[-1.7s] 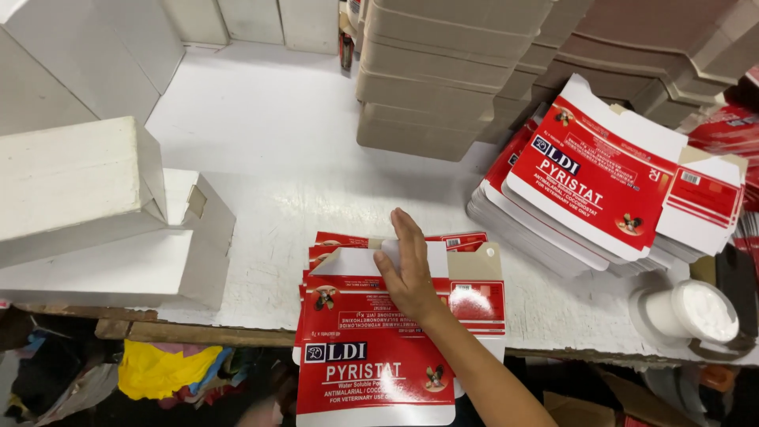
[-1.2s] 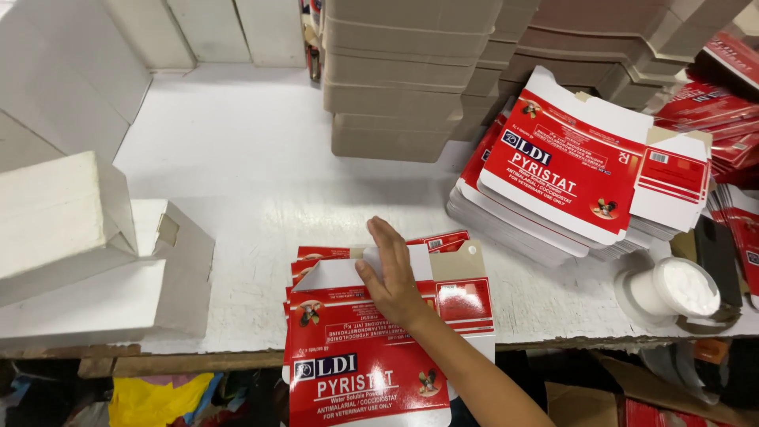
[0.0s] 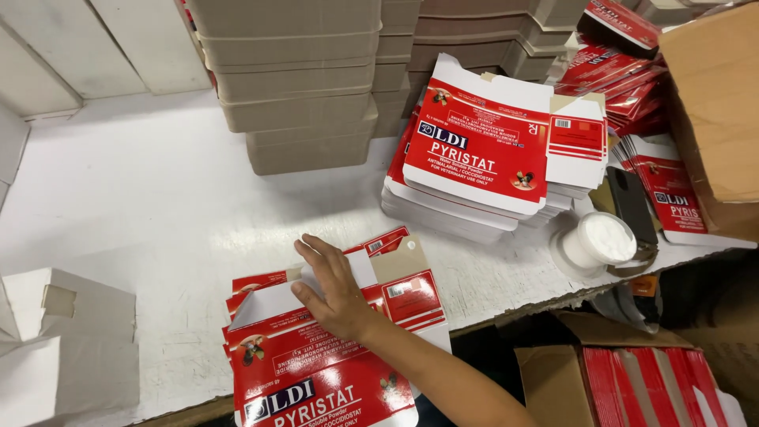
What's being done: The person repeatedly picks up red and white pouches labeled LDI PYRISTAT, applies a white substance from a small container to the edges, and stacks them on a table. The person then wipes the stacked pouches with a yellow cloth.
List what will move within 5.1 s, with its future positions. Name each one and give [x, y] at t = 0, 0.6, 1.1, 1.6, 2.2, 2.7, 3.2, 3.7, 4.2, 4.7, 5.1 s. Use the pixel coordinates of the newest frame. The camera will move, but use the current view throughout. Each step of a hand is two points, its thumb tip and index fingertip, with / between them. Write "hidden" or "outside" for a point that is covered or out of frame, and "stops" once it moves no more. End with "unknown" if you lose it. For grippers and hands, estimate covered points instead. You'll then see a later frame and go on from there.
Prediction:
red and white Pyristat carton: [330, 353] [330, 351] [333, 350] [335, 349] [341, 354] [344, 355] [335, 374] [341, 374] [335, 368] [343, 379] [337, 357]
right hand: [295, 287]/[298, 244] [297, 283]/[301, 241] [296, 286]/[298, 244] [298, 288]/[300, 246] [308, 294]/[290, 268] [322, 313]/[300, 301] [409, 265]/[434, 216] [392, 269]/[387, 241] [364, 330]/[346, 313] [443, 270]/[433, 235] [398, 264]/[413, 220]

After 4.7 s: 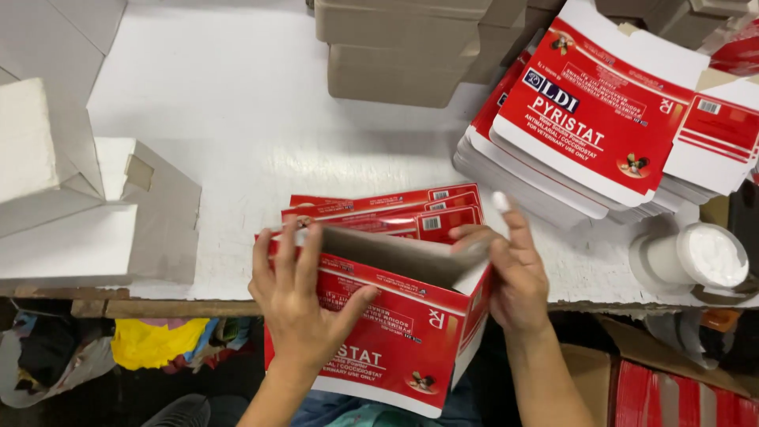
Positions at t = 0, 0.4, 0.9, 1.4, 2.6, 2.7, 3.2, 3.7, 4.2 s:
red and white Pyristat carton: [374, 323] [369, 300] [369, 283] [297, 345] hidden hidden hidden hidden hidden
red and white Pyristat carton: [602, 109] [602, 109] [639, 93] [388, 278] [377, 288] [375, 290] [374, 285] [353, 301] [387, 317]
left hand: [369, 287]/[298, 233] [362, 274]/[305, 212] [375, 260]/[330, 211] [308, 238]/[315, 254] [353, 288]/[297, 239] [352, 288]/[296, 241] [351, 286]/[283, 243] [319, 277]/[275, 251] [316, 252]/[316, 248]
right hand: [503, 241]/[500, 202] [451, 224]/[481, 182] [623, 147]/[659, 118] [501, 226]/[524, 175] [466, 237]/[493, 185] [463, 238]/[477, 191] [334, 270]/[321, 225] [423, 230]/[449, 186] [465, 235]/[477, 195]

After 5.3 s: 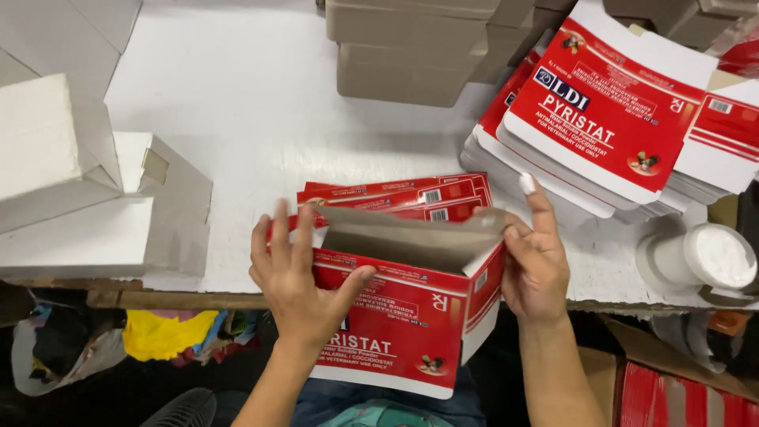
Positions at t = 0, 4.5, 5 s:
red and white Pyristat carton: [397, 311] [340, 288] [336, 308]
left hand: [373, 270]/[302, 218] [380, 291]/[341, 234] [372, 296]/[336, 235]

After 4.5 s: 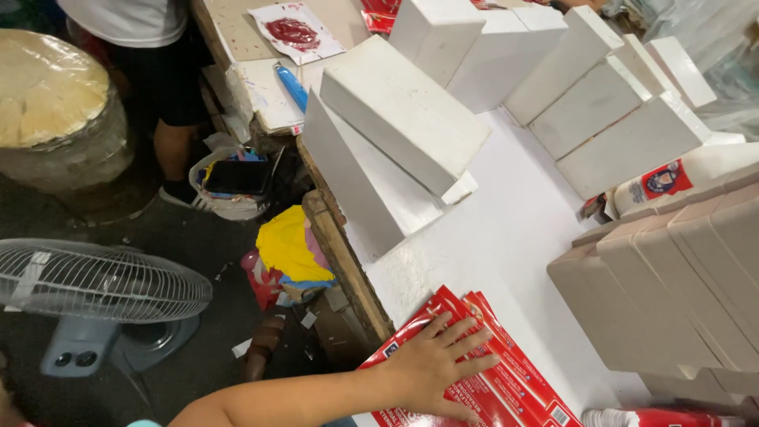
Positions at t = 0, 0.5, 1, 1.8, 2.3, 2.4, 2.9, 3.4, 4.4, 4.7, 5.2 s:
red and white Pyristat carton: [457, 385] [441, 393] [453, 419] [453, 397] [443, 402] [441, 399] [458, 403] [381, 379] [381, 379] [381, 379] hidden
red and white Pyristat carton: hidden hidden outside outside outside outside outside outside [453, 426] outside outside
left hand: [471, 423]/[492, 356] [469, 420]/[490, 353] outside/[511, 361] [462, 391]/[485, 356] [462, 426]/[489, 415] [459, 422]/[487, 411] [478, 394]/[499, 378] [453, 323]/[463, 328] [404, 328]/[418, 312] [488, 371]/[485, 381] [459, 337]/[465, 321]

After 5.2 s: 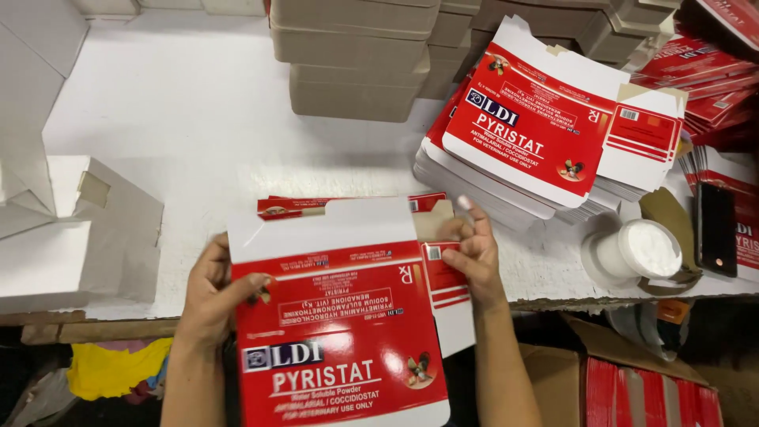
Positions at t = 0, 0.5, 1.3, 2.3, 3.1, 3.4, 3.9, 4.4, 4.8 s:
red and white Pyristat carton: [344, 323] [354, 297] [357, 295] [351, 318] [351, 299] [360, 311] [341, 296] [292, 321] hidden
red and white Pyristat carton: [543, 119] [543, 119] [543, 119] [543, 119] [543, 119] [543, 119] [543, 119] [414, 246] [348, 304]
left hand: [251, 269]/[248, 249] [329, 285]/[276, 240] [325, 282]/[268, 243] [268, 258]/[272, 258] [339, 277]/[265, 220] [346, 285]/[272, 226] [346, 274]/[305, 213] [308, 259]/[325, 235] [251, 265]/[263, 267]
right hand: [446, 253]/[458, 201] [444, 249]/[451, 210] [306, 260]/[286, 225] [434, 229]/[443, 197] [454, 247]/[482, 215] [475, 235]/[470, 196] [437, 214]/[470, 170] [437, 328]/[435, 295] [474, 237]/[507, 169]

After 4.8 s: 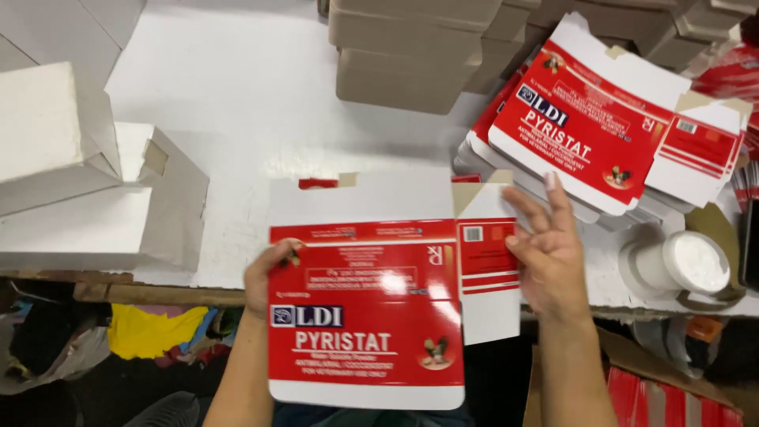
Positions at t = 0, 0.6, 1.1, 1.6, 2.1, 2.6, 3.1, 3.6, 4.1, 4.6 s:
red and white Pyristat carton: [377, 294] [369, 311] [386, 285] [385, 283] [384, 282] [375, 287] [370, 284] [366, 285] [401, 299] [366, 292]
left hand: [282, 248]/[294, 251] [282, 245]/[288, 256] [351, 276]/[299, 217] [344, 277]/[295, 218] [344, 278]/[294, 221] [349, 277]/[301, 227] [354, 277]/[300, 228] [353, 275]/[298, 235] [339, 244]/[337, 217] [366, 268]/[305, 218]
right hand: [510, 239]/[549, 174] [533, 226]/[490, 231] [569, 252]/[628, 217] [667, 283]/[717, 270] [721, 306]/[730, 281] [475, 247]/[490, 207] [401, 254]/[401, 210] [411, 243]/[426, 202] [500, 228]/[547, 182] [405, 221]/[408, 183]

